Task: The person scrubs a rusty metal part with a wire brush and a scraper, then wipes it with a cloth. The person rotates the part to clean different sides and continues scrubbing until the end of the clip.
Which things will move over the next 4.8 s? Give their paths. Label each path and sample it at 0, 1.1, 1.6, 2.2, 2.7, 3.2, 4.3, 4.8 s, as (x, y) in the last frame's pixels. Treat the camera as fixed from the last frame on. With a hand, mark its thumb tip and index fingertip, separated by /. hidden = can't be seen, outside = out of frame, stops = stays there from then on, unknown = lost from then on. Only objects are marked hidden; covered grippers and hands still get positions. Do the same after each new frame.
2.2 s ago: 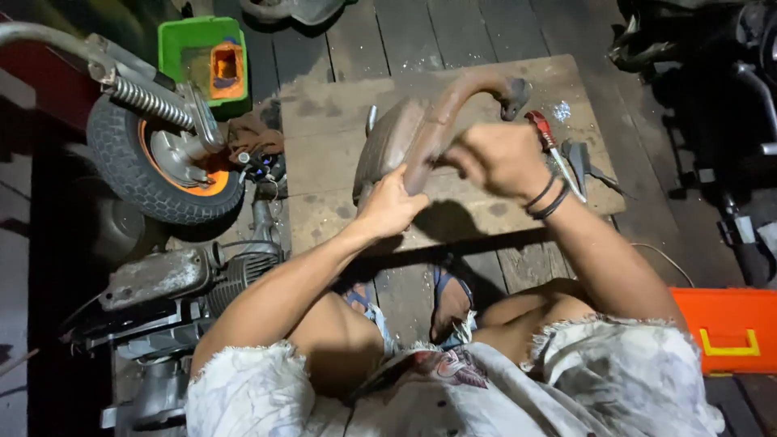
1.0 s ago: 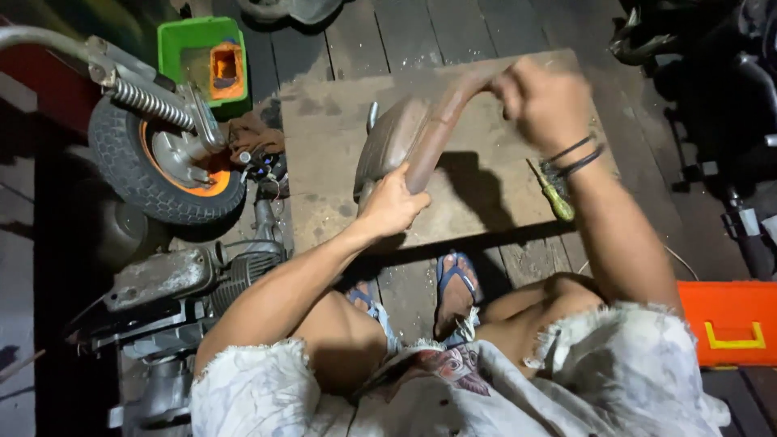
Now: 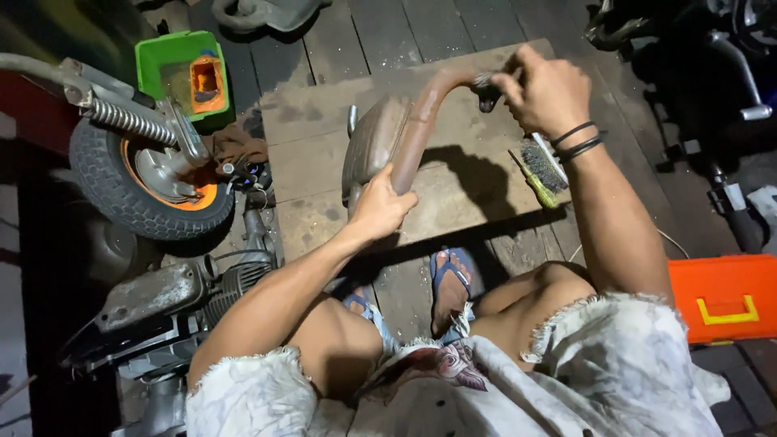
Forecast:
small thin metal scraper: (490, 80) (525, 83) (524, 86) (551, 77) (541, 80) (549, 76) (554, 65) (454, 109)
left hand: (413, 198)/(393, 161) (421, 201)/(413, 189) (418, 204)/(414, 184) (418, 206)/(412, 190) (417, 208)/(411, 191) (421, 211)/(412, 195) (420, 196)/(409, 185) (436, 178)/(428, 169)
right hand: (492, 71)/(513, 69) (533, 74)/(538, 81) (524, 83)/(543, 76) (548, 79)/(561, 82) (537, 82)/(558, 81) (542, 83)/(556, 81) (540, 64)/(551, 71) (438, 114)/(447, 124)

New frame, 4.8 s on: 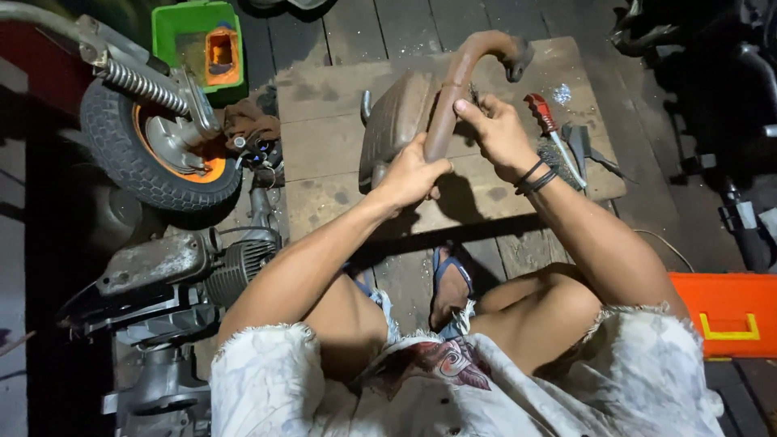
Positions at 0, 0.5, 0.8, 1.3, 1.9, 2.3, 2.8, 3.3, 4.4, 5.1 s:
rusty exhaust muffler with curved pipe: (418, 115) (419, 111) (416, 114) (432, 98) (401, 87) (386, 123) (384, 106) (380, 105) (381, 103) (386, 101)
small thin metal scraper: (476, 97) (480, 87) (477, 84) (493, 68) (481, 78) (473, 84) (465, 91) (427, 100) (443, 88) (459, 83)
left hand: (452, 166)/(443, 157) (407, 174)/(392, 159) (428, 227)/(423, 186) (415, 172)/(411, 146) (416, 132)/(393, 138) (394, 151)/(371, 130) (392, 131)/(370, 106) (400, 122)/(376, 103) stops
right hand: (458, 101)/(466, 113) (465, 88)/(471, 115) (464, 86)/(451, 100) (472, 65)/(501, 91) (465, 66)/(475, 91) (441, 86)/(443, 109) (465, 96)/(475, 101) (433, 102)/(438, 101) (450, 82)/(453, 88) (462, 87)/(473, 89)

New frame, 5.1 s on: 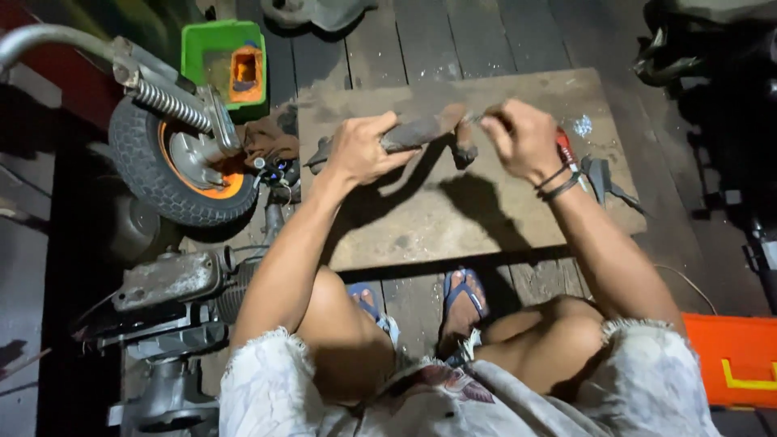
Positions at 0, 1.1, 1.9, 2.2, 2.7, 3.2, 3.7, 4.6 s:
small thin metal scraper: (477, 118) (480, 121) (476, 123) (454, 130) (471, 128) (456, 131) hidden hidden
left hand: (415, 156)/(391, 138) (408, 156)/(387, 140) (410, 153)/(385, 136) (410, 156)/(387, 139) (412, 154)/(388, 138) (409, 156)/(387, 140) (410, 152)/(388, 136) (498, 186)/(498, 176)
right hand: (481, 122)/(492, 123) (489, 121)/(495, 121) (482, 125)/(494, 125) (464, 130)/(476, 128) (479, 133)/(490, 129) (468, 136)/(482, 136) (527, 169)/(536, 166) (634, 179)/(641, 184)

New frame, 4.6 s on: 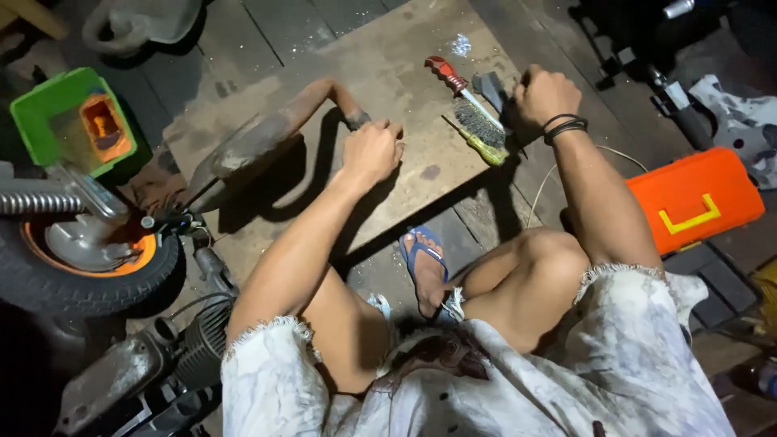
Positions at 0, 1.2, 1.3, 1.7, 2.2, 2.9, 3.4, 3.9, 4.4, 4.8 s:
wire brush with red handle: (469, 103) (471, 85) (476, 69) (427, 108) (405, 79) (339, 129) (293, 154) (310, 143) (327, 146) (328, 139)
left hand: (398, 144)/(395, 134) (388, 149)/(383, 134) (390, 146)/(382, 128) (364, 102)/(389, 110) (413, 143)/(395, 125) (302, 176)/(285, 163) (270, 157)/(254, 154) (263, 155)/(246, 155) stops
right hand: (521, 83)/(530, 85) (484, 96)/(487, 96) (486, 79)/(488, 78) (446, 90)/(434, 82) (435, 65)/(445, 60) (371, 133)/(385, 128) (336, 152)/(341, 142) (349, 144)/(359, 132) (364, 142)/(372, 128) (362, 135)/(374, 128)

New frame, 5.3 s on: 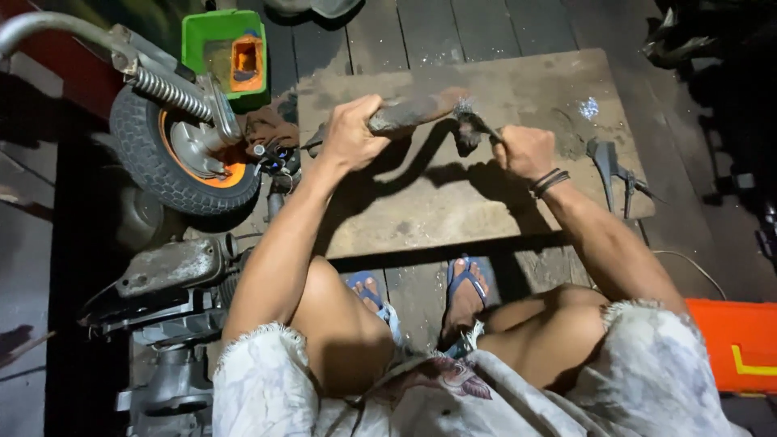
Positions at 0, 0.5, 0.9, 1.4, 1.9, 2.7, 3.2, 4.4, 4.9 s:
wire brush with red handle: (487, 129) (476, 140) (476, 148) (504, 185) (504, 173) (485, 168) (482, 175) (525, 91) (539, 92)
left hand: (388, 130)/(373, 126) (387, 130)/(375, 125) (387, 131)/(375, 126) (392, 129)/(381, 121) (378, 132)/(379, 124) (419, 125)/(405, 101) (420, 133)/(402, 104) (408, 114)/(391, 117) (408, 113)/(394, 112)
right hand: (496, 145)/(505, 146) (488, 151)/(490, 142) (491, 155)/(502, 152) (519, 196)/(531, 170) (543, 156)/(539, 136) (474, 183)/(476, 166) (472, 188)/(478, 177) (498, 100)/(502, 114) (505, 100)/(512, 120)

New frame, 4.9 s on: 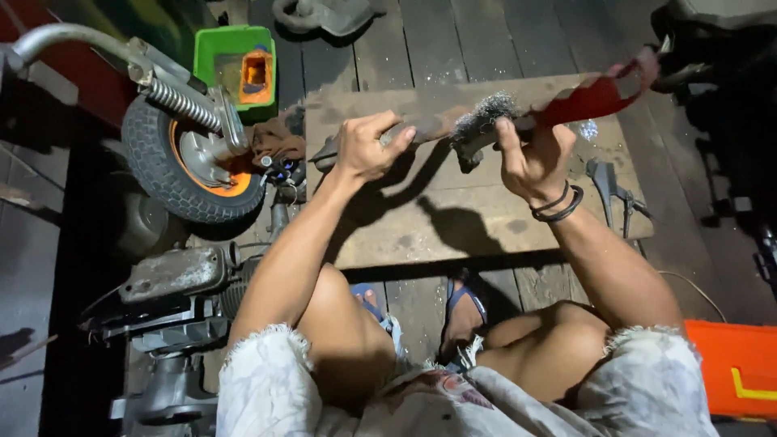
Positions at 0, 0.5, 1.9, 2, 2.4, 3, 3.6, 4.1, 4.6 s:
wire brush with red handle: (540, 115) (488, 131) (484, 122) (496, 125) (512, 119) (529, 110) (478, 130) (501, 142) (487, 121)
right hand: (508, 122)/(514, 141) (460, 143)/(465, 139) (459, 139)/(462, 145) (472, 143)/(483, 151) (486, 133)/(494, 145) (488, 119)/(497, 137) (484, 136)/(496, 148) (475, 143)/(488, 150) (471, 137)/(487, 142)

